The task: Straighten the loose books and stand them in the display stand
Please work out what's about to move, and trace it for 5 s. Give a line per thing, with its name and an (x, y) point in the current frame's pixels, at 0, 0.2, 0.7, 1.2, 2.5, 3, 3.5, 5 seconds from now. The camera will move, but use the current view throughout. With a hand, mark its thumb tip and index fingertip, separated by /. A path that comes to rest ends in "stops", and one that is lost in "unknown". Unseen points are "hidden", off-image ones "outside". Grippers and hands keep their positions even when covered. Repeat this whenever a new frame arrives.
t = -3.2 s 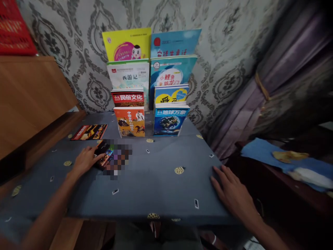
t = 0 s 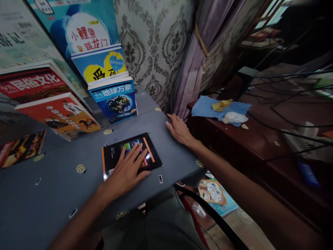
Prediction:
black and orange animal book with lions: (130, 158) (131, 158) (129, 160) (131, 159) (131, 162) (135, 160) (135, 159) (134, 189)
left hand: (150, 170)/(149, 149) (167, 163)/(160, 139) (191, 191)/(191, 163) (202, 207)/(211, 194) (170, 186)/(171, 182) (116, 156)/(116, 145) (114, 155)/(112, 146) (108, 186)/(123, 178)
right hand: (165, 122)/(164, 115) (162, 123)/(163, 115) (133, 133)/(130, 124) (121, 141)/(118, 136) unknown

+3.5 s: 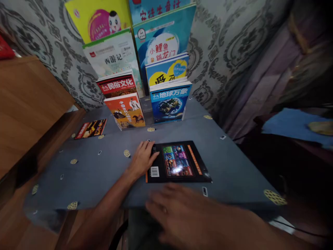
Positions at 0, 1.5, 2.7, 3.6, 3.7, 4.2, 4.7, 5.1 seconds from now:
black and orange animal book with lions: (175, 162) (178, 188) (192, 162) (195, 163) (194, 163) (190, 161) (192, 161) (193, 160)
left hand: (156, 151)/(155, 143) (158, 174)/(167, 174) (169, 150)/(173, 147) (175, 157)/(174, 141) (175, 161)/(174, 141) (174, 166)/(174, 141) (175, 169)/(174, 141) (175, 169)/(174, 141)
right hand: (155, 226)/(149, 206) (223, 210)/(205, 190) (191, 136)/(186, 131) (198, 142)/(191, 135) (199, 143)/(191, 136) (205, 178)/(208, 153) (194, 187)/(188, 172) (200, 203)/(187, 186)

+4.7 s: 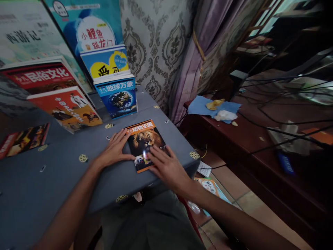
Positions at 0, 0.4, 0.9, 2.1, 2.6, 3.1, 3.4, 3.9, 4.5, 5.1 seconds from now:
left hand: (135, 156)/(131, 132) (135, 157)/(131, 132) (135, 157)/(131, 132) (131, 136)/(131, 125) (128, 130)/(133, 121) (145, 128)/(152, 116) (145, 128)/(152, 117) (146, 126)/(151, 117) (145, 124)/(146, 112) (147, 124)/(149, 115)
right hand: (150, 166)/(144, 156) (155, 177)/(144, 168) (166, 163)/(159, 158) (152, 124)/(148, 121) (156, 123)/(150, 118) (157, 123)/(152, 114) (157, 123)/(152, 113) (159, 122)/(153, 113) (159, 121)/(154, 112) (157, 123)/(151, 116)

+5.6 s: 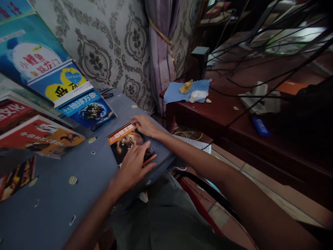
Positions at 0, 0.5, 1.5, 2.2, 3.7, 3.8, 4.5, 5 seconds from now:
black and orange animal book with lions: (130, 146) (121, 148) (119, 149) (119, 148) (111, 147) stops
left hand: (153, 160)/(151, 142) (130, 168)/(135, 159) (130, 170)/(132, 162) (127, 168)/(132, 162) (134, 135)/(129, 135) stops
right hand: (136, 123)/(129, 119) (135, 125)/(127, 123) (139, 163)/(132, 162) (138, 165)/(131, 163) (126, 182)/(125, 183) (137, 161)/(134, 165) (145, 132)/(132, 126) (145, 132)/(132, 125)

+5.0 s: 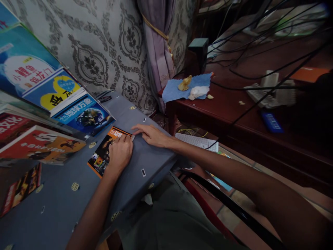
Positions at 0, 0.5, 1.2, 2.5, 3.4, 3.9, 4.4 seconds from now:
black and orange animal book with lions: (109, 151) (109, 152) (110, 153) (100, 168) (67, 163) (65, 157) (33, 147)
left hand: (131, 139)/(129, 141) (131, 139)/(129, 140) (117, 143)/(120, 139) (73, 163)/(85, 150) (54, 177)/(55, 161) (57, 172)/(51, 160) (24, 162)/(20, 155)
right hand: (144, 135)/(130, 129) (144, 135)/(131, 130) (141, 138)/(134, 139) (104, 154)/(109, 153) (79, 159)/(86, 159) (79, 155)/(84, 156) (52, 140)/(54, 140)

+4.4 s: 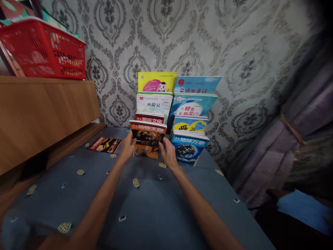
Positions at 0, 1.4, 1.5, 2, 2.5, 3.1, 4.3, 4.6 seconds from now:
black and orange animal book with lions: (147, 136) (148, 142) stops
left hand: (136, 138)/(138, 134) (136, 142)/(137, 140) (137, 142)/(137, 140) (136, 143)/(136, 140) (135, 144)/(135, 139) (117, 150)/(113, 147) (106, 150)/(104, 147) (106, 152)/(104, 149)
right hand: (160, 142)/(158, 142) (161, 146)/(158, 145) (161, 146)/(158, 145) (160, 146)/(161, 143) (151, 151)/(150, 146) (148, 156)/(148, 149) (147, 160)/(144, 157) (147, 160)/(144, 157)

